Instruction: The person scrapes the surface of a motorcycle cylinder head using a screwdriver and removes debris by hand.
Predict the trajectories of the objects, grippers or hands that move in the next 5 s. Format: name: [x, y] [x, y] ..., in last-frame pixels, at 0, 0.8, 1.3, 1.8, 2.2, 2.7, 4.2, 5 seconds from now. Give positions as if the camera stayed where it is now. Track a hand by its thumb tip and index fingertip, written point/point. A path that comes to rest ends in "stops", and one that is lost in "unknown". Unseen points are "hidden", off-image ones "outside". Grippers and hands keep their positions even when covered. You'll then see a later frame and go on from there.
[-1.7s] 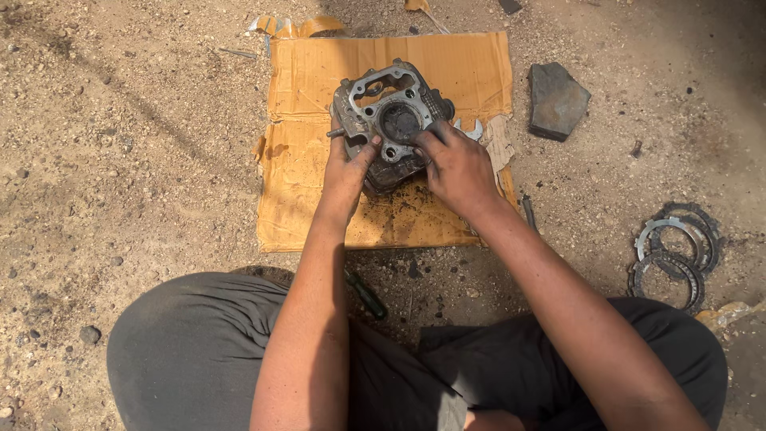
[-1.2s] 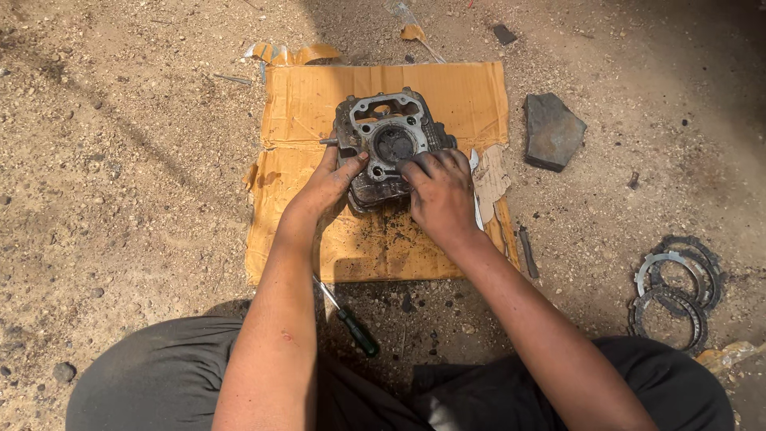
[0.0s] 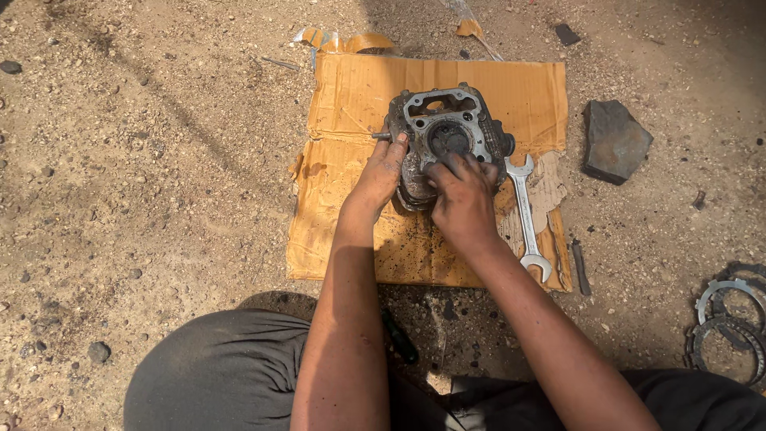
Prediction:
left hand: [402, 138]/[400, 131] [398, 136]/[396, 128] [386, 130]/[393, 131] [383, 130]/[395, 132] [383, 128]/[394, 125] [387, 129]/[392, 130] [406, 158]/[392, 141] [402, 157]/[382, 142]
right hand: [443, 189]/[427, 168] [441, 201]/[425, 175] [441, 179]/[419, 160] [444, 197]/[423, 177] [446, 201]/[427, 177] [453, 197]/[433, 174] [512, 163]/[504, 154] [513, 169]/[507, 158]

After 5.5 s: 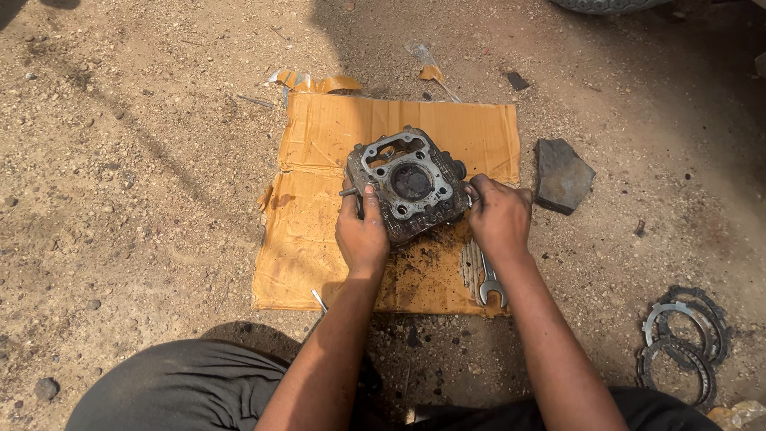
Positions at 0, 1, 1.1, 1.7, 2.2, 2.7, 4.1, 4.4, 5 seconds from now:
small metal scraper blade: [469, 192] [468, 189] [463, 193] [462, 217] [446, 215] hidden hidden hidden hidden
right hand: [477, 198]/[472, 190] [480, 190]/[477, 183] [471, 200]/[467, 190] [469, 217]/[464, 213] [450, 216]/[453, 213] [472, 207]/[474, 191] [472, 205]/[457, 196] [474, 210]/[457, 198] [479, 211]/[462, 200]

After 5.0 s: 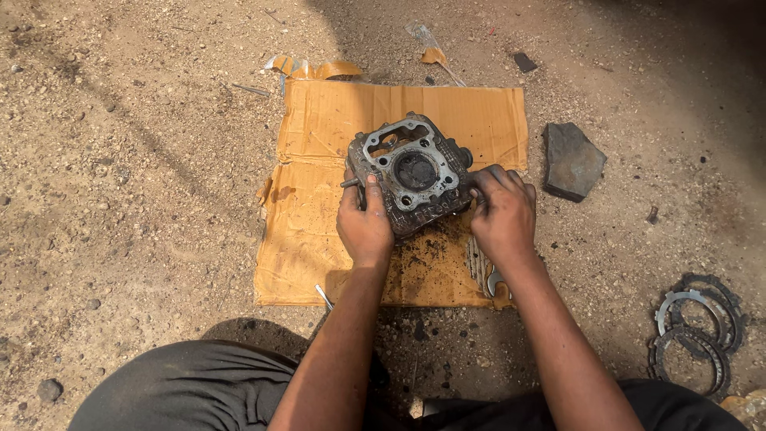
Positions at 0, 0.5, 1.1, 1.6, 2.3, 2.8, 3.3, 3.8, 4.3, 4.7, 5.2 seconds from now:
right hand: [486, 199]/[469, 189] [483, 198]/[467, 182] [486, 205]/[474, 185] [479, 197]/[467, 185] [481, 201]/[470, 190] [483, 209]/[471, 184] [481, 209]/[470, 187] [479, 198]/[468, 183] [467, 193]/[470, 177] stops

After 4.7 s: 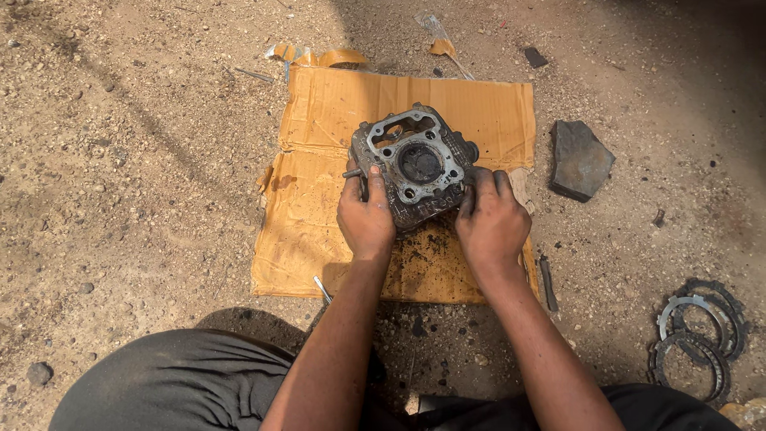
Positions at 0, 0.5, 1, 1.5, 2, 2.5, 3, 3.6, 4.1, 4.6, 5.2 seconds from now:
right hand: [471, 191]/[479, 176] [472, 188]/[482, 176] [472, 187]/[480, 178] [470, 188]/[478, 179] [468, 191]/[471, 183] [470, 191]/[473, 183] [473, 190]/[479, 184] [468, 186]/[463, 180] stops

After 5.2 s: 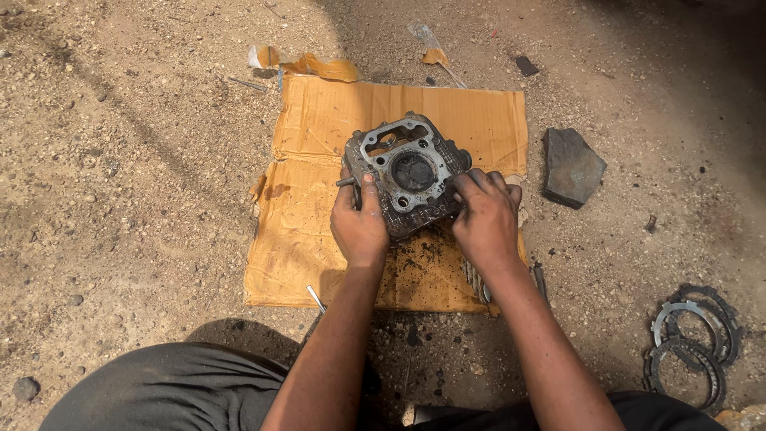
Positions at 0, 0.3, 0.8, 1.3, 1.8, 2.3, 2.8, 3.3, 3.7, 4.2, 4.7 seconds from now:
right hand: [471, 205]/[453, 186] [472, 201]/[455, 184] [472, 205]/[452, 184] [477, 202]/[459, 184] [472, 203]/[458, 185] [490, 196]/[485, 177] [468, 202]/[478, 192] [468, 203]/[477, 194] [462, 198]/[471, 193] [476, 201]/[486, 195] [471, 202]/[479, 183]

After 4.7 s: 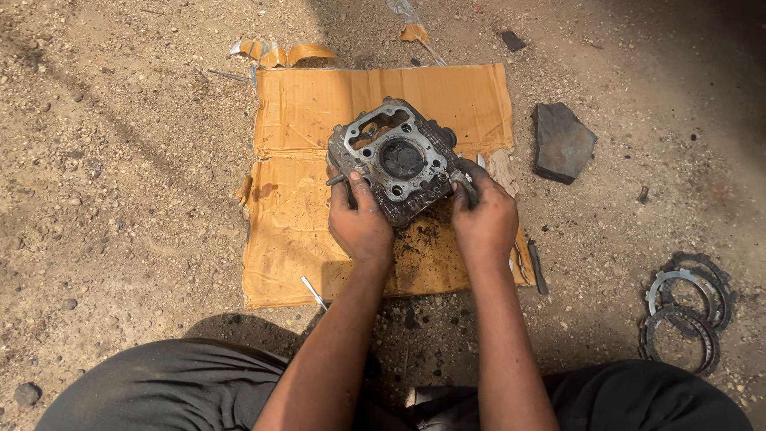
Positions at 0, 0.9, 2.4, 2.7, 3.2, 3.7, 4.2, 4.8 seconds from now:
right hand: [461, 187]/[468, 167] [456, 185]/[466, 175] [453, 188]/[459, 184] [455, 188]/[461, 183] [450, 188]/[463, 179] [458, 187]/[454, 178] stops

